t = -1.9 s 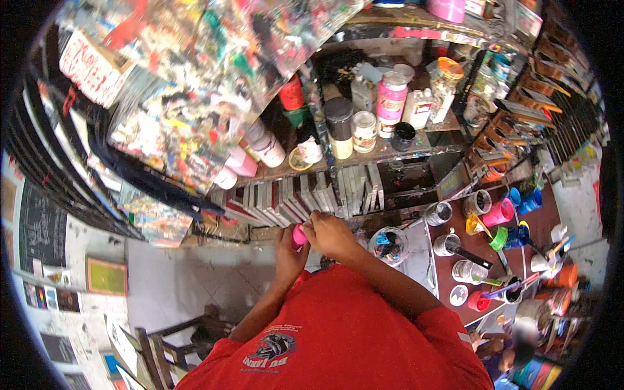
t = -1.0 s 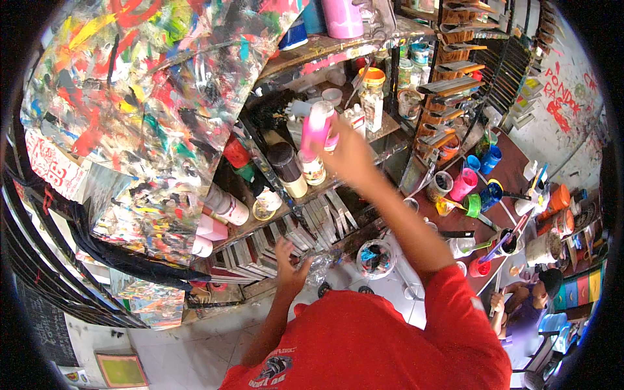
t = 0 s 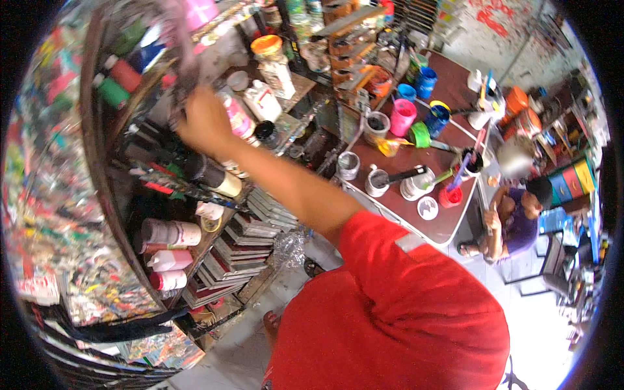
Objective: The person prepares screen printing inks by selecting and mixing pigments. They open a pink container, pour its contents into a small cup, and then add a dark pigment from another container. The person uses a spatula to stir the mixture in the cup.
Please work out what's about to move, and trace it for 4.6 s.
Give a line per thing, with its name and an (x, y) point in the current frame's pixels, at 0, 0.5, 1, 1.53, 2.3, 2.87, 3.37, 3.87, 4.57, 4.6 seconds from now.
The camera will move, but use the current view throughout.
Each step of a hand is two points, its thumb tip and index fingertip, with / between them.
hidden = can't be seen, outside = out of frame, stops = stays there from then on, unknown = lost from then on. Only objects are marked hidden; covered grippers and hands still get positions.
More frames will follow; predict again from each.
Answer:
left hand: (281, 315)/(272, 312) (278, 314)/(273, 312) (287, 285)/(283, 282) (295, 292)/(292, 290) (280, 278)/(278, 276) (284, 307)/(283, 306) (299, 299)/(298, 297) (367, 282)/(364, 283) (405, 350)/(401, 349) (404, 353)/(401, 351)
right hand: (185, 114)/(198, 99) (371, 252)/(376, 251) (379, 253)/(385, 252) (389, 246)/(388, 248) (397, 278)/(396, 279) (392, 274)/(391, 276) (486, 202)/(492, 201) (492, 126)/(503, 121) (481, 102)/(495, 92) (482, 103)/(495, 94)

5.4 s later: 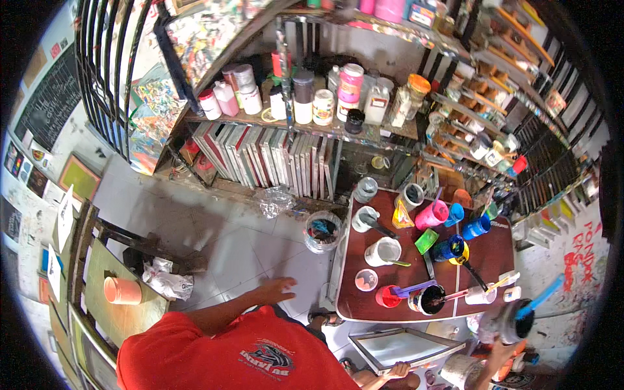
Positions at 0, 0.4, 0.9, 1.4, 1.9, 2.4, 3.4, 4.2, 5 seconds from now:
plastic jar of black ink: (508, 322) (249, 258) (206, 197) (195, 171) (151, 142) (144, 143) (143, 143) (142, 141) (139, 132)
blue-handled spatula: (536, 300) (249, 220) (195, 168) (170, 138) (140, 106) (130, 98) (114, 110) (149, 122) (129, 118)
left hand: (294, 298)/(294, 284) (270, 295)/(276, 237) (222, 229)/(214, 193) (210, 197)/(194, 176) (165, 164)/(154, 144) (155, 163)/(148, 147) (154, 159)/(142, 149) (153, 158)/(137, 145) (150, 146)/(135, 139)
right hand: (508, 333)/(527, 334) (279, 287)/(313, 250) (228, 217)/(241, 187) (178, 146)/(187, 148) (149, 98)/(154, 100) (143, 86)/(147, 87) (143, 112)/(149, 110) (187, 115)/(190, 117) (160, 122)/(163, 124)

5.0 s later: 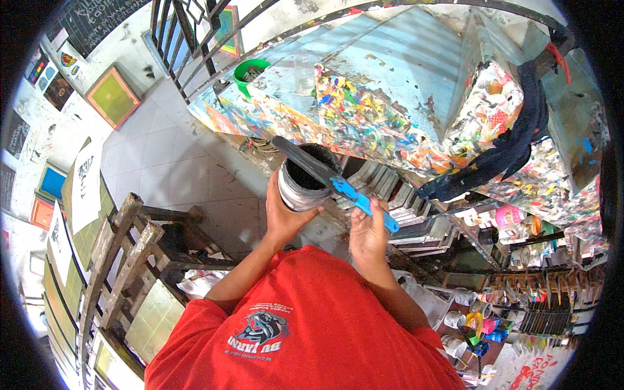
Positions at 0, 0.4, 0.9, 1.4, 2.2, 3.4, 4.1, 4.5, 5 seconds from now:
plastic jar of black ink: (307, 176) (288, 174) (286, 166) (217, 145) (127, 122) (88, 96) (74, 100) (66, 116) (56, 131)
blue-handled spatula: (338, 183) (373, 210) (321, 178) (288, 164) (147, 104) (100, 73) (74, 87) (76, 81) (51, 120)
left hand: (320, 208)/(280, 169) (304, 202)/(267, 169) (302, 197)/(266, 161) (238, 163)/(202, 151) (141, 123)/(118, 133) (95, 92)/(84, 105) (81, 93)/(72, 107) (72, 107)/(65, 122) (60, 122)/(55, 138)
right hand: (376, 202)/(376, 204) (411, 224)/(408, 227) (324, 214)/(330, 204) (315, 196)/(317, 182) (166, 87)/(164, 93) (107, 65)/(108, 64) (80, 81)/(80, 82) (80, 71)/(80, 73) (58, 110)/(56, 112)

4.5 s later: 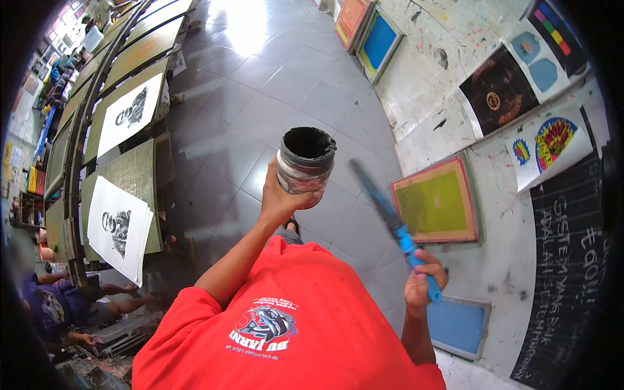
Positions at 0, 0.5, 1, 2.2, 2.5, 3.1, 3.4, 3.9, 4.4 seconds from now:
plastic jar of black ink: (305, 161) (301, 104) (258, 85) (132, 132) (129, 149) (210, 228) (210, 205) (196, 180) (192, 175)
blue-handled spatula: (401, 234) (324, 89) (325, 87) (294, 68) (272, 79) (227, 92) (221, 101) (236, 114) (246, 136)
left hand: (315, 194)/(287, 155) (308, 129)/(287, 98) (274, 100)/(243, 89) (154, 121)/(128, 141) (148, 138)/(129, 156) (228, 208)/(215, 235) (226, 183)/(213, 212) (206, 177)/(189, 188) (196, 173)/(186, 184)
right hand: (414, 273)/(414, 263) (340, 127)/(328, 116) (359, 108)/(349, 103) (316, 64)/(311, 70) (292, 70)/(291, 76) (233, 78)/(236, 80) (224, 89)/(227, 91) (245, 102)/(248, 106) (262, 130)/(261, 134)

